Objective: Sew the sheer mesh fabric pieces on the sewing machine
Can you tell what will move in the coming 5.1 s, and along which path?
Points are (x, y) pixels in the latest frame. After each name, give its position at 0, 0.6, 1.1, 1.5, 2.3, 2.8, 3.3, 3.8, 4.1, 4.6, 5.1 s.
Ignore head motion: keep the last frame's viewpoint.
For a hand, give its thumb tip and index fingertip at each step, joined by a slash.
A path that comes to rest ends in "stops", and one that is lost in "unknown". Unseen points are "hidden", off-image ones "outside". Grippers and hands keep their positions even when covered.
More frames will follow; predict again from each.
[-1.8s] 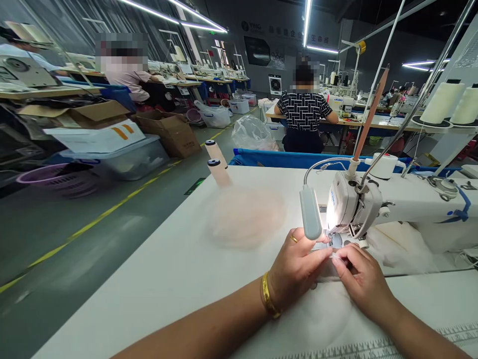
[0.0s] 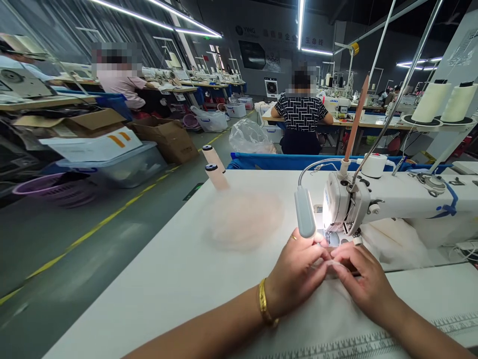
sheer pale pink mesh piece: (327, 302) (332, 297) (329, 298) (336, 288) (335, 277) (331, 266) (332, 257) (332, 254) (332, 256) (331, 253) (331, 248)
left hand: (327, 259)/(331, 266) (327, 262)/(324, 266) (331, 263)/(325, 272) (329, 269)/(329, 259) (328, 265)/(327, 268) (323, 264)/(327, 274) (321, 254)/(323, 262) (321, 255)/(324, 264) (319, 262)/(324, 268) (322, 259)/(322, 266) unknown
right hand: (339, 266)/(335, 270) (334, 254)/(340, 257) (337, 264)/(333, 269) (343, 254)/(331, 254) (343, 272)/(337, 276) (337, 282)/(337, 277) (333, 272)/(334, 269) (338, 271)/(341, 275) (337, 274)/(341, 278) (337, 269)/(340, 274) (337, 261)/(333, 258)

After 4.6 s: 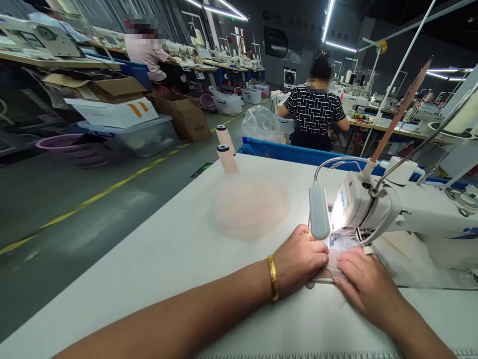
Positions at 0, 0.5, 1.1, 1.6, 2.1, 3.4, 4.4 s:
sheer pale pink mesh piece: (334, 256) (333, 251) (330, 253) (331, 257) (331, 253) (286, 279) hidden
right hand: (338, 274)/(340, 280) (338, 265)/(334, 261) (344, 271)/(330, 259) (349, 272)/(332, 270) (348, 264)/(333, 262) (301, 282)/(304, 276) unknown

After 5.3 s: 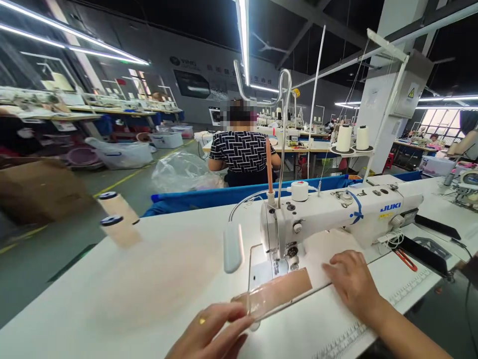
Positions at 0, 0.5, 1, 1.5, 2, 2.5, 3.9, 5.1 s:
sheer pale pink mesh piece: (329, 257) (293, 308) (310, 294) (286, 330) (281, 335) (279, 357) (276, 339) (280, 337)
right hand: (337, 271)/(321, 268) (307, 306)/(297, 285) (330, 252)/(331, 255) (296, 297)/(289, 292) (326, 291)/(314, 283) (275, 357)/(273, 302) (274, 293)/(278, 293) (282, 286)/(285, 295)

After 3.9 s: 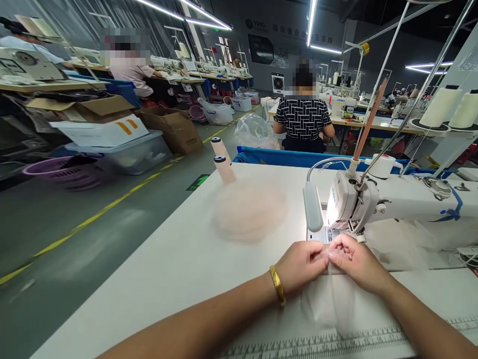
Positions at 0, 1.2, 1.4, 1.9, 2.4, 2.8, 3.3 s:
sheer pale pink mesh piece: (330, 291) (329, 289) (331, 287) (334, 281) (335, 269) (339, 270) (335, 247)
left hand: (327, 261)/(312, 266) (328, 257)/(322, 252) (332, 255)/(328, 264) (328, 260)/(328, 260) (330, 262)/(329, 255) (325, 319)/(326, 275) (325, 257)/(328, 252)
right hand: (330, 253)/(331, 255) (333, 249)/(334, 258) (334, 248)/(334, 251) (340, 251)/(330, 253) (341, 245)/(332, 238) (332, 278)/(329, 253) (347, 249)/(338, 248)

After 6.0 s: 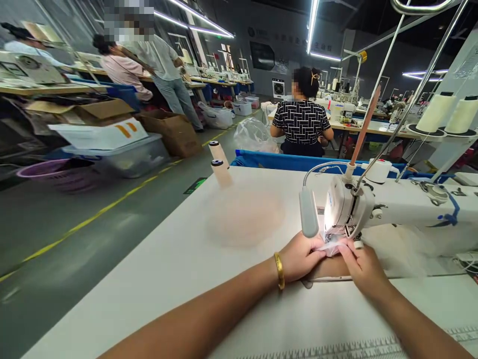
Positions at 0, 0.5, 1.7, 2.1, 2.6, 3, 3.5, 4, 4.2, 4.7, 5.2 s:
sheer pale pink mesh piece: (332, 245) (329, 258) (330, 253) (330, 249) (327, 246) (328, 256) (329, 263) (331, 262) (331, 258) (329, 258) (328, 245)
left hand: (325, 251)/(320, 262) (321, 272)/(320, 281) (319, 252)/(322, 260) (321, 248)/(320, 256) (323, 254)/(320, 242) (325, 276)/(318, 272) (324, 276)/(322, 277) (326, 275)/(324, 277) (323, 266)/(323, 270) (319, 271)/(323, 279) (318, 257)/(318, 262)
right hand: (341, 243)/(334, 252) (330, 289)/(338, 284) (334, 262)/(329, 257) (336, 258)/(330, 245) (337, 257)/(330, 245) (335, 268)/(330, 272) (337, 264)/(333, 269) (340, 261)/(333, 264) (345, 259)/(334, 258) (344, 270)/(332, 275) (347, 257)/(331, 254)

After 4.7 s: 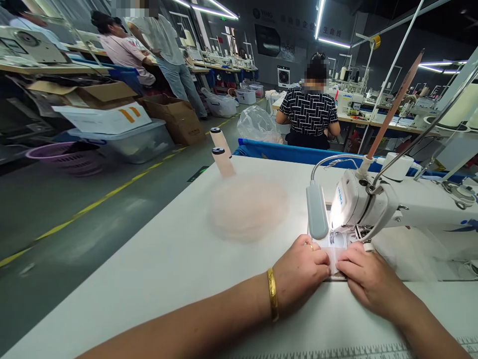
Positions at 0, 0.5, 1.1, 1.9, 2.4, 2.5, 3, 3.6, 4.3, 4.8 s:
sheer pale pink mesh piece: (334, 257) (333, 244) (332, 238) (315, 291) (329, 300) (329, 300) (328, 302) (361, 351) (339, 290) (339, 283)
left hand: (323, 270)/(327, 279) (322, 255)/(322, 261) (324, 247)/(326, 241) (314, 247)/(313, 254) (327, 257)/(340, 247) (329, 256)/(341, 251) (326, 255)/(335, 257) (356, 330)/(350, 329) (333, 265)/(329, 274) (331, 269)/(332, 263)
right hand: (350, 271)/(336, 275) (352, 257)/(336, 252) (353, 245)/(346, 235) (331, 292)/(317, 293) (340, 260)/(338, 272) (341, 261)/(338, 272) (340, 261)/(340, 273) (360, 322)/(366, 334) (345, 254)/(347, 257) (346, 257)/(333, 252)

